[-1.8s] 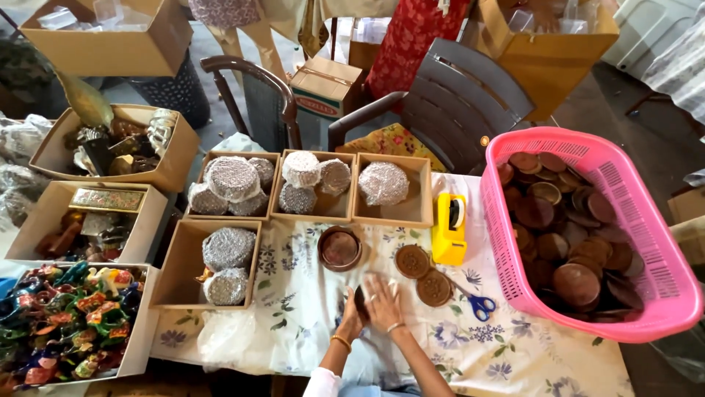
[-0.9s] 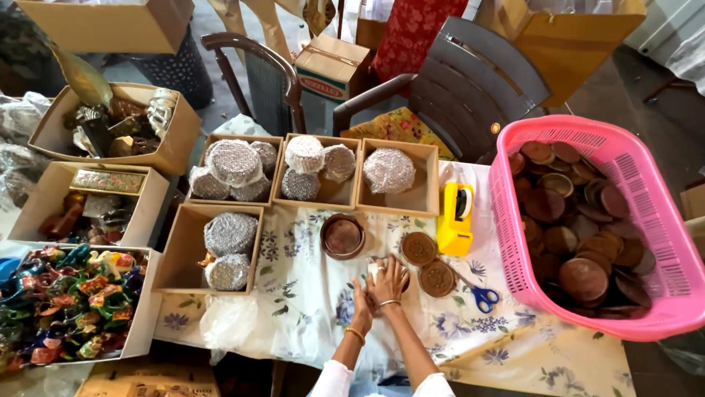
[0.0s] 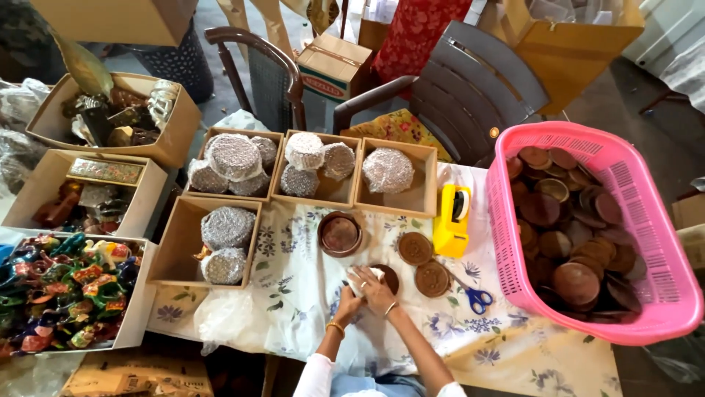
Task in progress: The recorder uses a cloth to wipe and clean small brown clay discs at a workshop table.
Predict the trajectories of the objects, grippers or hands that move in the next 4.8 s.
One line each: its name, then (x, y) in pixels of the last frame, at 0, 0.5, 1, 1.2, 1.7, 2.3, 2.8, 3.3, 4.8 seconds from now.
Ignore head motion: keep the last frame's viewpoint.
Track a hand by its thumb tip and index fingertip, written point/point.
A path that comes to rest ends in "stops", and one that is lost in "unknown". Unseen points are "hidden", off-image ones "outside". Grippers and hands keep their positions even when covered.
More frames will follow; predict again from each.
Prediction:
dark brown clay disc: (382, 281) (378, 284) (384, 279) (375, 274) (375, 282) (376, 274) (374, 280) (378, 278) (370, 289)
small white wiping cloth: (365, 278) (382, 270) (376, 271) (395, 272) (376, 267) (366, 268) (379, 266) (394, 271) (371, 277)
left hand: (373, 291)/(374, 286) (379, 294)/(379, 281) (380, 293)/(380, 282) (375, 287)/(371, 278) (380, 287)/(377, 279) (379, 291)/(376, 289) (384, 290)/(382, 287) (386, 285)/(381, 287) (374, 287)/(373, 287)
right hand: (373, 280)/(366, 267) (385, 275)/(375, 263) (378, 281)/(368, 272) (397, 271)/(393, 259) (379, 279)/(367, 264) (368, 286)/(355, 274) (379, 274)/(364, 270) (395, 274)/(387, 262) (372, 286)/(361, 277)

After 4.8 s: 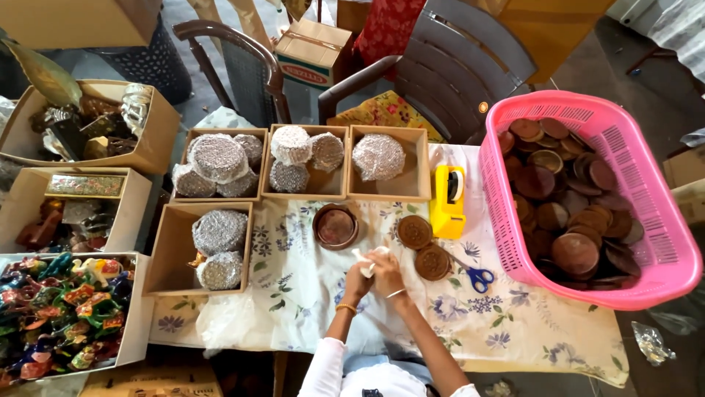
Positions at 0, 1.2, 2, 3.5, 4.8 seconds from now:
small white wiping cloth: (370, 261) (382, 251) (373, 253) (374, 256) (365, 261)
right hand: (372, 270)/(360, 262) (386, 258)/(377, 239) (375, 265)/(363, 252) (383, 265)/(369, 250) (370, 269)/(357, 260)

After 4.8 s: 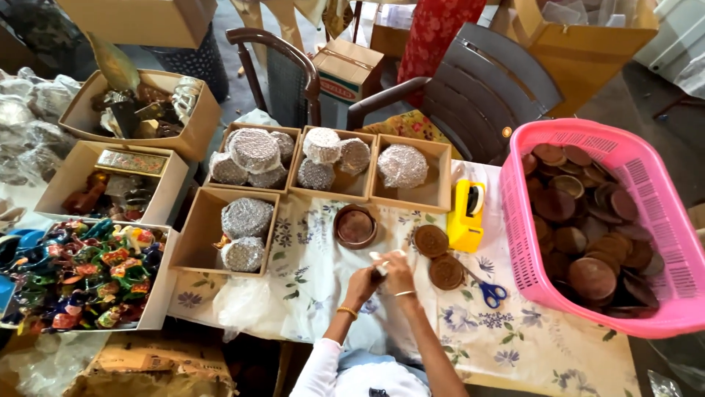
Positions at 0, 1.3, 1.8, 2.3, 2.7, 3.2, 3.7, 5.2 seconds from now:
dark brown clay disc: (377, 276) (378, 274) (388, 267) (382, 274) (382, 272) (316, 290) (375, 298) (381, 283)
small white wiping cloth: (381, 262) (388, 268) (405, 263) (393, 260) (394, 263) (405, 307) (409, 287) (370, 280)
left hand: (378, 280)/(376, 277) (386, 280)/(383, 276) (391, 277)/(383, 270) (380, 279)/(378, 276) (381, 276)/(377, 269) (316, 297)/(315, 297) (368, 295)/(369, 287) (350, 267)/(377, 278)
right hand: (386, 271)/(374, 261) (390, 271)/(381, 260) (403, 265)/(400, 251) (383, 269)/(373, 259) (396, 267)/(391, 255) (411, 313)/(410, 299) (412, 289)/(415, 276) (376, 275)/(371, 267)

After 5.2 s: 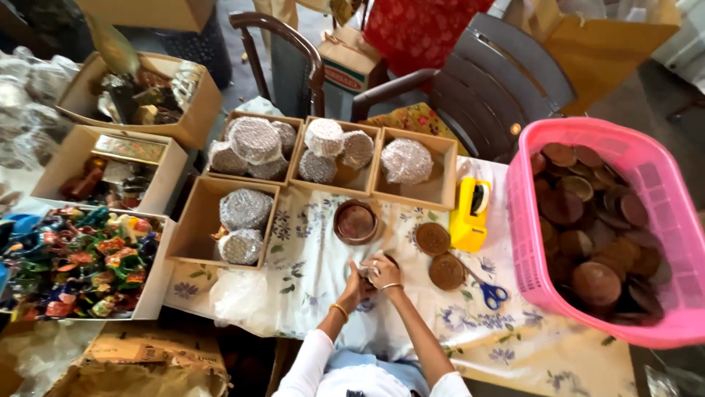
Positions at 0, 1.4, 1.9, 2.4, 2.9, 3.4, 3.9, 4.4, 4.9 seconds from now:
small white wiping cloth: (369, 270) (374, 258) (371, 256) (383, 254) (379, 266) (397, 262) (372, 261) (396, 269) (376, 258)
left hand: (349, 256)/(375, 268) (383, 282)/(381, 270) (381, 277)/(380, 266) (381, 274)/(381, 264) stops
right hand: (375, 265)/(370, 257) (382, 265)/(370, 251) (379, 263)/(365, 255) (381, 251)/(381, 242) (388, 265)/(379, 257) (392, 258)/(396, 248) (374, 269)/(366, 261) (392, 262)/(399, 251) (378, 266)/(374, 253)

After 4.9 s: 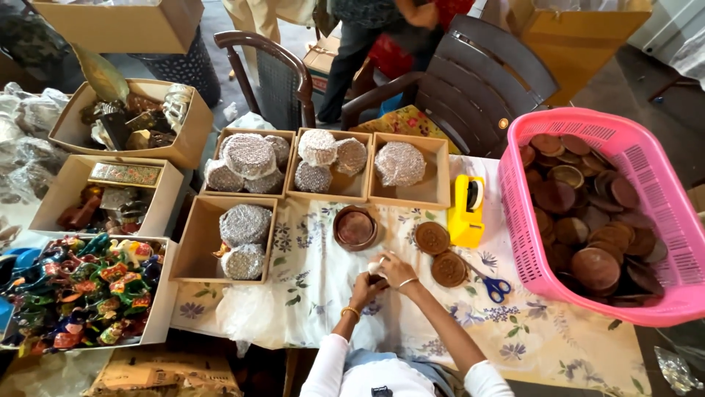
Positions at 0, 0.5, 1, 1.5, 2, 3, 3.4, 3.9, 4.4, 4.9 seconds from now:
dark brown clay disc: (377, 279) (374, 280) (372, 278) (379, 270) (379, 261) (373, 271) (373, 271) (381, 268) (393, 269) (396, 272)
small white wiping cloth: (376, 266) (376, 267) (367, 268) (400, 267) (360, 273) (377, 259) (380, 258) (400, 269) (394, 277) (386, 265)
left hand: (386, 281)/(384, 283) (384, 283)/(384, 279) (383, 282)/(381, 278) (387, 277)/(386, 277) (381, 277)/(380, 267) (385, 273)/(385, 270) (385, 277)/(381, 269) (381, 271)/(383, 272) (377, 274)/(376, 259) (374, 268)/(381, 269)
right hand: (378, 274)/(373, 261) (380, 271)/(376, 262) (372, 269)/(364, 262) (394, 263)/(395, 252) (367, 274)/(359, 269) (381, 262)/(376, 254) (374, 261)/(369, 250) (397, 265)/(399, 255) (390, 286)/(389, 269) (377, 278)/(380, 261)

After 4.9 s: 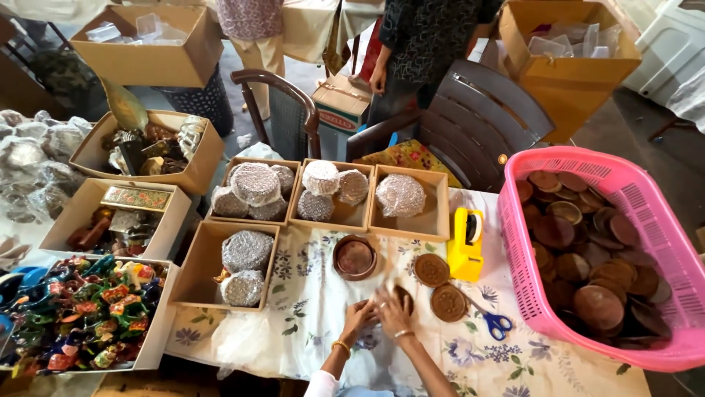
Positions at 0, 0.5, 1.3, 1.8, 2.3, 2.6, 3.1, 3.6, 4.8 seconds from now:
dark brown clay disc: (394, 303) (385, 305) (376, 311) (377, 303) (370, 306) (367, 298) (361, 304) (367, 300) (369, 300)
small white wiping cloth: (384, 296) (396, 304) (383, 304) (373, 298) (364, 293) (355, 298) (359, 291) (376, 288) hidden
left hand: (372, 298)/(380, 299) (373, 295)/(382, 300) (354, 294)/(375, 296) (367, 289)/(371, 294) (345, 284)/(371, 285) (336, 285)/(365, 284) stops
right hand: (375, 309)/(379, 291) (389, 310)/(395, 295) (374, 307)/(387, 292) (413, 333)/(420, 325) (368, 300)/(374, 281) (359, 308)/(359, 286) (363, 303)/(359, 281) (376, 298)/(375, 277) (367, 287)/(367, 273)

